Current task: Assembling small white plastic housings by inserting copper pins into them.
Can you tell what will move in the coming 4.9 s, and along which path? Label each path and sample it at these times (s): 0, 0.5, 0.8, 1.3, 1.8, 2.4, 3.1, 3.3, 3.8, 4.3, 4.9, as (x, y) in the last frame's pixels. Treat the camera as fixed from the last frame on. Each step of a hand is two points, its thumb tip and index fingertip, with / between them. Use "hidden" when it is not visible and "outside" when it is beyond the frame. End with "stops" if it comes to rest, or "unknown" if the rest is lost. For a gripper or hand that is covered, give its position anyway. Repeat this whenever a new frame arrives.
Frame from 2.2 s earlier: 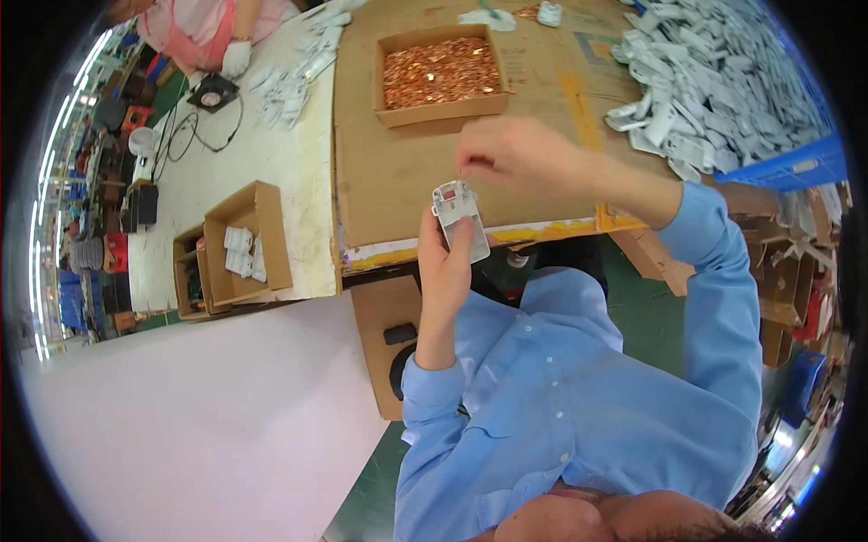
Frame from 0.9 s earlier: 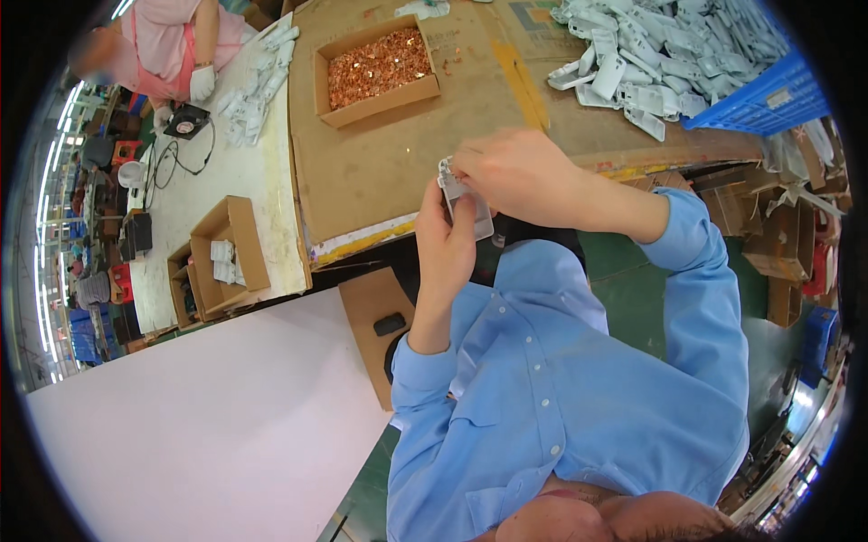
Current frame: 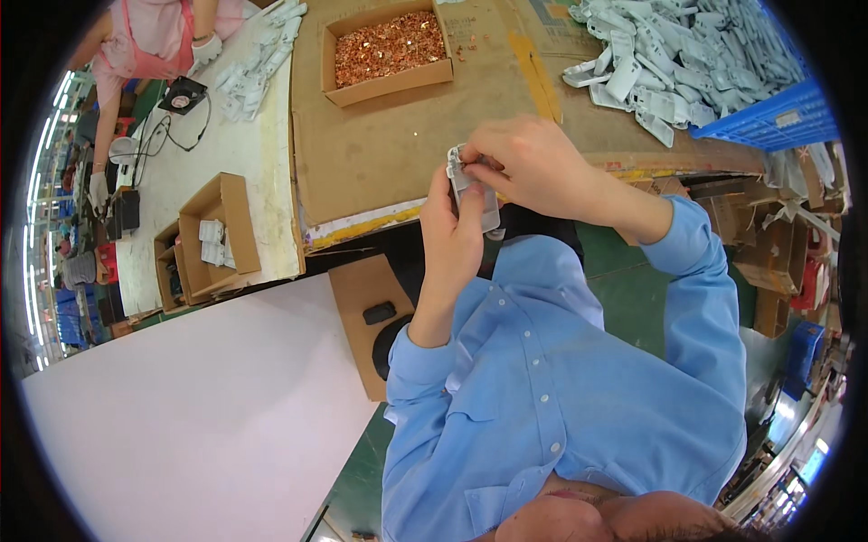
left hand: (473, 182)/(474, 166) (463, 183)/(465, 162) (470, 177)/(466, 157) (463, 171)/(473, 159) (471, 173)/(482, 168) (485, 167)/(494, 167) (472, 170)/(481, 168) (467, 171)/(475, 168) (476, 180)/(483, 178) (480, 188)/(487, 182) (482, 190)/(488, 186)
right hand: (477, 167)/(480, 160) (479, 165)/(483, 159) (484, 160)/(490, 157) (478, 166)/(490, 159) (486, 169)/(501, 163) (498, 167)/(509, 161) (515, 117)/(520, 114) (509, 122)/(514, 113) (488, 174)/(500, 166) (492, 181)/(505, 173) (491, 186)/(505, 174)

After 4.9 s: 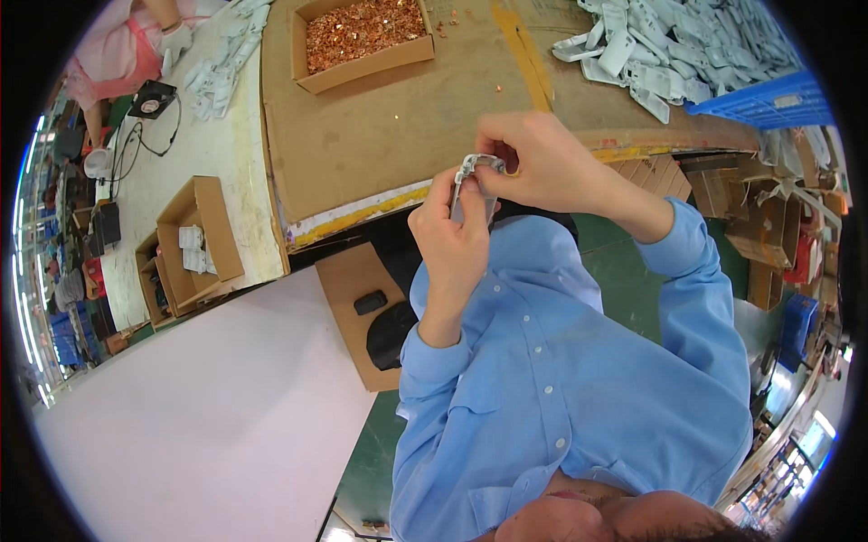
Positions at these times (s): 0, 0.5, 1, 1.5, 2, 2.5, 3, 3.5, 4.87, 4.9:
white plastic housing: (475, 186) (477, 188) (481, 182) (263, 156) (226, 104) stops
white plastic housing: hidden hidden hidden hidden hidden (555, 46) (424, 207) (434, 202) (508, 192) (508, 192)
left hand: (474, 176)/(479, 170) (477, 181)/(477, 171) (475, 181)/(473, 171) (263, 160)/(262, 164) (215, 133)/(199, 144) (426, 181)/(410, 163) (430, 205)/(412, 180) (421, 189)/(415, 187) (521, 206)/(494, 166) (522, 206)/(495, 165)
right hand: (484, 171)/(498, 157) (488, 172)/(496, 158) (489, 172)/(493, 157) (552, 96)/(549, 81) (579, 55)/(570, 44) (564, 60)/(561, 52) (494, 108)/(486, 95) (508, 91)/(508, 88) (519, 180)/(517, 175) (519, 181)/(516, 176)

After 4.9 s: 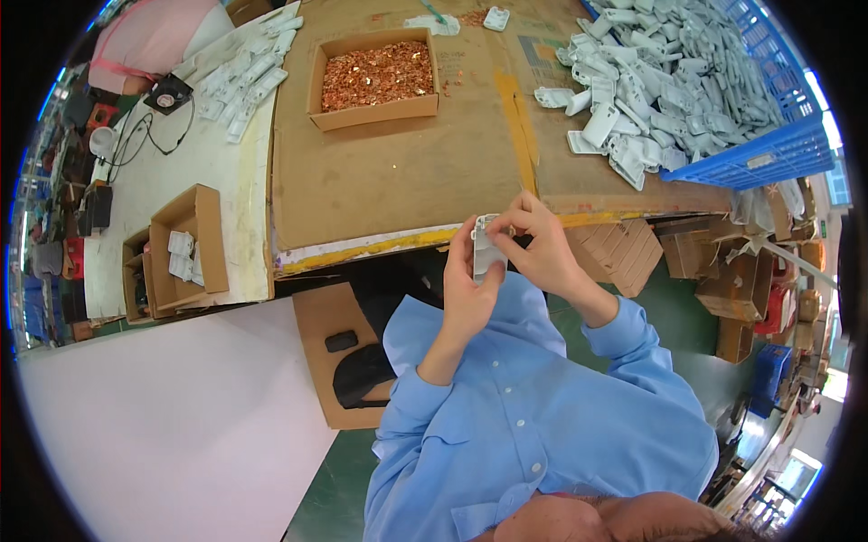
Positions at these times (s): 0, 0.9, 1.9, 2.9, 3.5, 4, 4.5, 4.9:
white plastic housing: (487, 247) (480, 242) (475, 248) (476, 250) (451, 244) (257, 168) (224, 111) hidden
white plastic housing: (553, 96) (553, 96) (553, 96) (553, 96) (553, 96) (547, 95) (540, 93) (403, 192)
left hand: (498, 261)/(478, 221) (484, 256)/(474, 226) (470, 244)/(474, 232) (477, 250)/(479, 237) (449, 250)/(447, 233) (261, 166)/(246, 170) (239, 116)/(213, 119) (415, 211)/(401, 194)
right hand: (498, 237)/(496, 232) (484, 238)/(494, 207) (483, 238)/(495, 230) (489, 245)/(496, 234) (457, 238)/(464, 225) (558, 119)/(537, 91) (540, 108)/(536, 79) (402, 174)/(425, 156)

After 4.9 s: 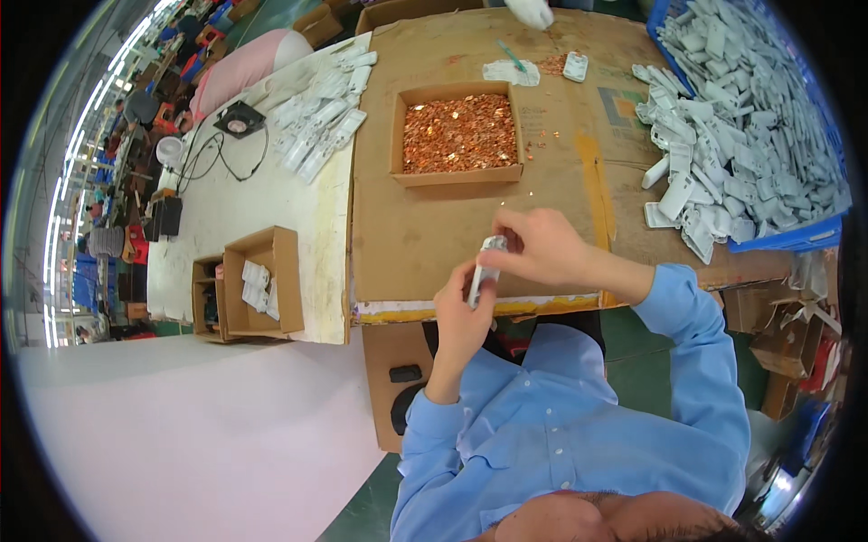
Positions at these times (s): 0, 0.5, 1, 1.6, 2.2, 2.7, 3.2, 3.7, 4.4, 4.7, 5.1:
white plastic housing: (486, 268) (467, 316) (452, 319) (509, 318) (538, 331) (544, 338) (548, 340) (550, 344) (547, 347) (546, 334) (431, 264)
left hand: (494, 283)/(482, 263) (479, 322)/(474, 306) (465, 326)/(462, 310) (513, 320)/(506, 295) (550, 339)/(538, 311) (548, 345)/(542, 317) (543, 338)/(545, 321) (547, 340)/(549, 329) (551, 343)/(547, 324) (549, 334)/(544, 318) (421, 273)/(415, 270)
right hand: (486, 253)/(509, 232) (471, 137)/(471, 130) (466, 123)/(467, 119) (547, 281)/(551, 276) (569, 332)/(568, 325) (560, 332)/(561, 328) (559, 335)/(568, 323) (560, 336)/(571, 328) (563, 340)/(572, 328) (561, 330)/(569, 318) (605, 237)/(603, 204)

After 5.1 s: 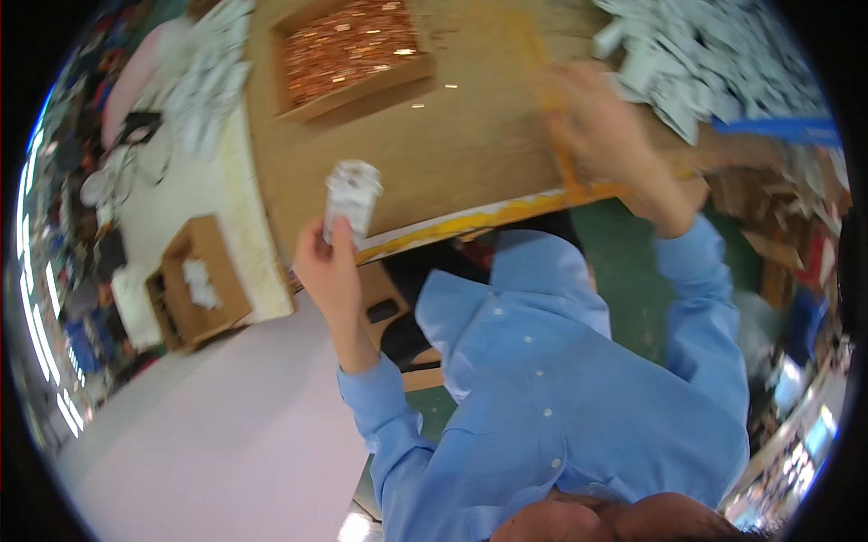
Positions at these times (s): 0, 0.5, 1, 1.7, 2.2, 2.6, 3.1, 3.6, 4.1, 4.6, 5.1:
white plastic housing: (351, 201) (197, 142) hidden hidden hidden hidden hidden hidden hidden hidden hidden
white plastic housing: hidden (614, 39) (377, 228) (370, 287) (373, 291) (409, 293) (473, 275) (512, 282) (512, 287) stops
left hand: (343, 214)/(338, 213) (198, 157)/(181, 170) (383, 203)/(379, 181) (388, 263)/(390, 250) (392, 255)/(397, 249) (418, 251)/(421, 242) (473, 230)/(471, 219) (499, 262)/(501, 230) (501, 255)/(508, 230) (498, 251)/(510, 238) (508, 253)/(514, 239)
right hand: (558, 120)/(546, 80) (626, 58)/(615, 46) (457, 215)/(436, 211) (343, 35)/(340, 36) (342, 35)/(339, 29) (387, 84)/(391, 81) (511, 226)/(507, 219) (516, 244)/(513, 240) (515, 246)/(523, 224) (510, 248)/(524, 235) (518, 253)/(526, 236)

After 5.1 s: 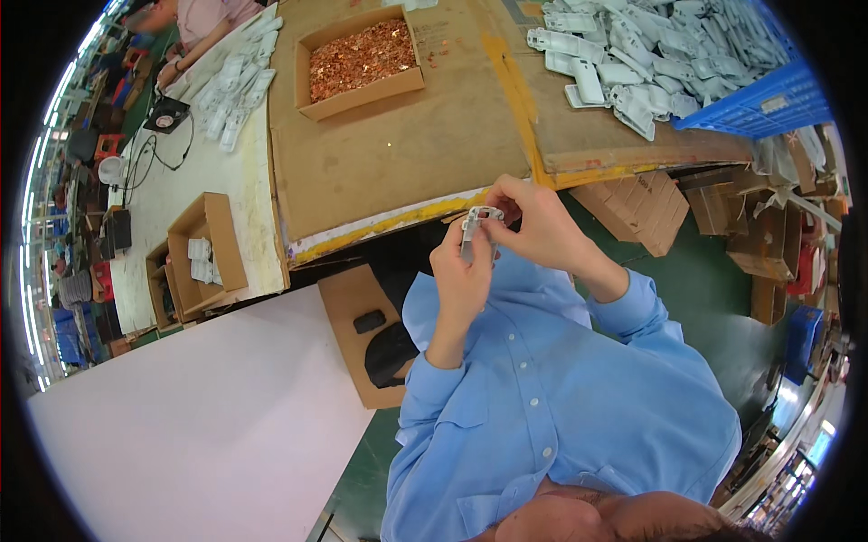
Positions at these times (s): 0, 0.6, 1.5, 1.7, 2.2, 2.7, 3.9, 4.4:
white plastic housing: (477, 230) (479, 220) (231, 114) (222, 114) hidden hidden hidden hidden
white plastic housing: (549, 41) (549, 41) (541, 31) (478, 58) (364, 245) (353, 256) (386, 249) (420, 255)
left hand: (481, 227)/(488, 218) (476, 229)/(474, 221) (249, 119)/(217, 129) (373, 127)/(336, 108) (375, 238)/(367, 226) (364, 252)/(361, 241) (391, 242)/(386, 231) (425, 244)/(421, 230)
right hand: (490, 222)/(496, 209) (484, 214)/(488, 197) (544, 42)/(543, 21) (479, 79)/(477, 46) (384, 112)/(386, 103) (365, 54)/(358, 55) (367, 58)/(367, 55) (409, 106)/(411, 104)

